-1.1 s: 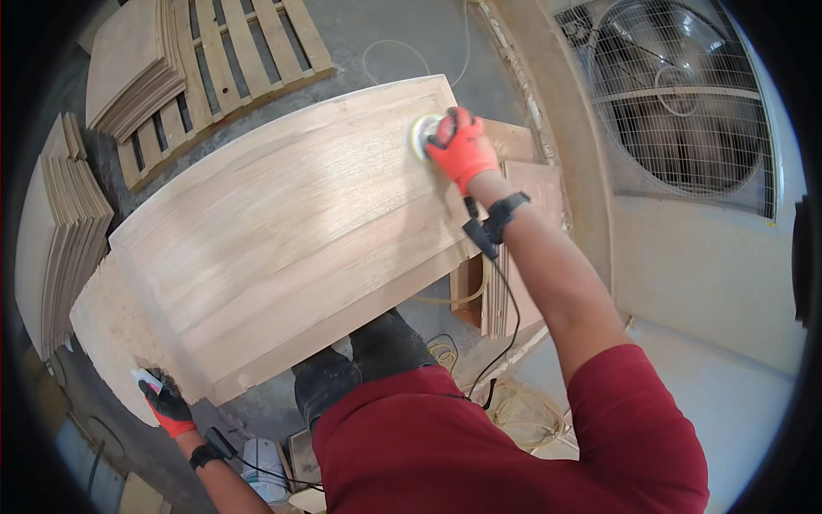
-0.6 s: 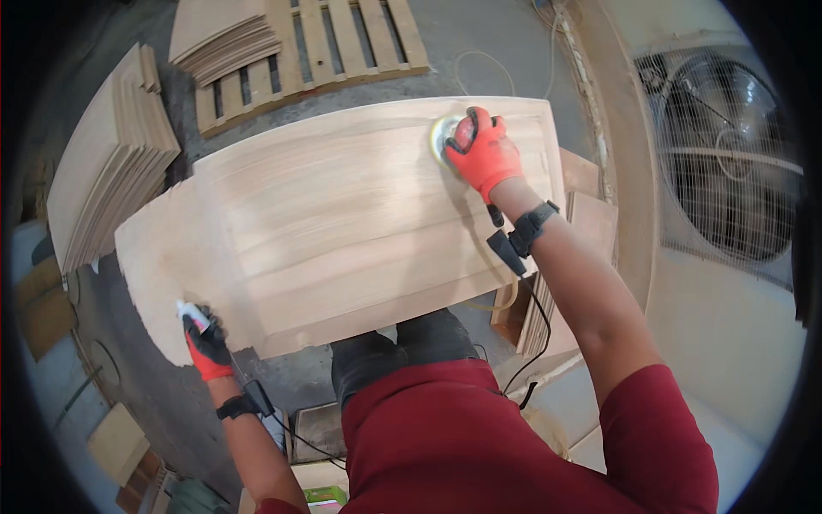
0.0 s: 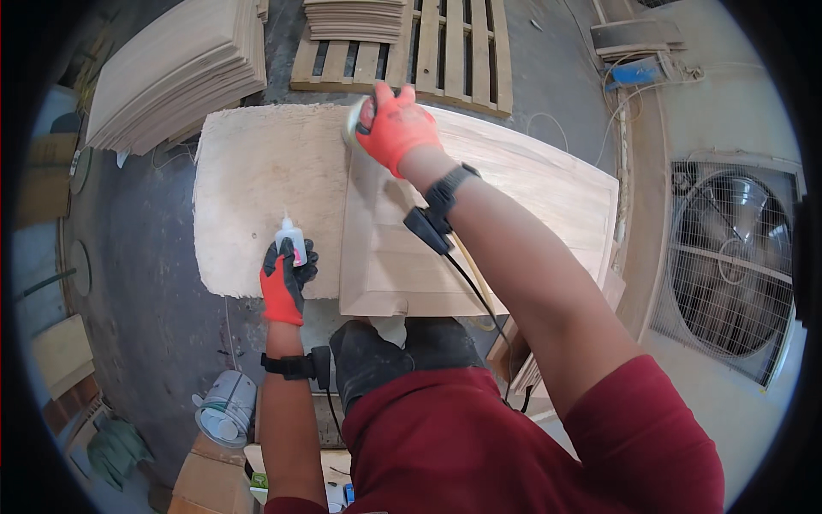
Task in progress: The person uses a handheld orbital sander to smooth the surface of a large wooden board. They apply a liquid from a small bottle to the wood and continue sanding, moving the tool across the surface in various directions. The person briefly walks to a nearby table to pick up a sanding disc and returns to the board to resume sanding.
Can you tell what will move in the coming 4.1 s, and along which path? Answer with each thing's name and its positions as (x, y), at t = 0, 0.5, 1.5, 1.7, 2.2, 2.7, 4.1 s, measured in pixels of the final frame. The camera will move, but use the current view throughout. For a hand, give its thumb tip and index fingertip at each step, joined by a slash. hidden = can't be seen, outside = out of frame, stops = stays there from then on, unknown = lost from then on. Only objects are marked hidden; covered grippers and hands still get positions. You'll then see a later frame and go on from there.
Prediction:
red orbital sander with round pad: (366, 121) (476, 126) (600, 234) (596, 278) (596, 179) (485, 131) (397, 103)
small white squeeze bottle: (292, 243) (281, 247) (232, 253) (242, 250) (248, 253) (283, 250) (292, 250)
left hand: (285, 239)/(293, 236) (271, 242)/(281, 236) (227, 250)/(232, 240) (235, 244)/(241, 238) (240, 244)/(251, 241) (273, 246)/(283, 242) (284, 246)/(297, 242)
right hand: (368, 124)/(380, 103) (478, 126)/(494, 116) (597, 239)/(614, 225) (591, 284)/(609, 265) (596, 181)/(612, 174) (482, 139)/(500, 116) (401, 106)/(416, 86)

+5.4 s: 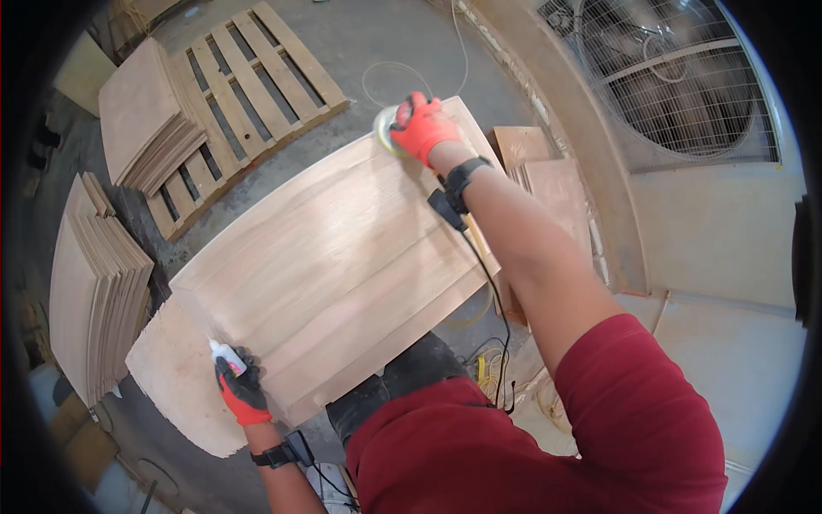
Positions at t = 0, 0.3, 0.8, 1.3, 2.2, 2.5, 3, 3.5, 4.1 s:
red orbital sander with round pad: (397, 126) (465, 144) (480, 252) (343, 340) (398, 275) (342, 324) (310, 360) (399, 261) (477, 203)
small white squeeze bottle: (229, 359) (227, 362) (230, 349) (203, 391) (208, 389) (209, 392) (209, 391) (212, 380) (220, 387)
left hand: (216, 358)/(226, 346) (212, 361)/(226, 353) (213, 346)/(225, 333) (194, 391)/(199, 375) (198, 387)/(205, 373) (199, 389)/(205, 374) (200, 389)/(205, 374) (210, 379)/(206, 373) (303, 341)/(265, 322)
right hand: (396, 124)/(412, 106) (464, 147)/(484, 122) (476, 258)/(497, 228) (349, 360)/(340, 320) (392, 286)/(403, 245) (347, 339)/(345, 297) (321, 373)/(302, 342) (397, 275)/(410, 232) (475, 213)/(489, 185)

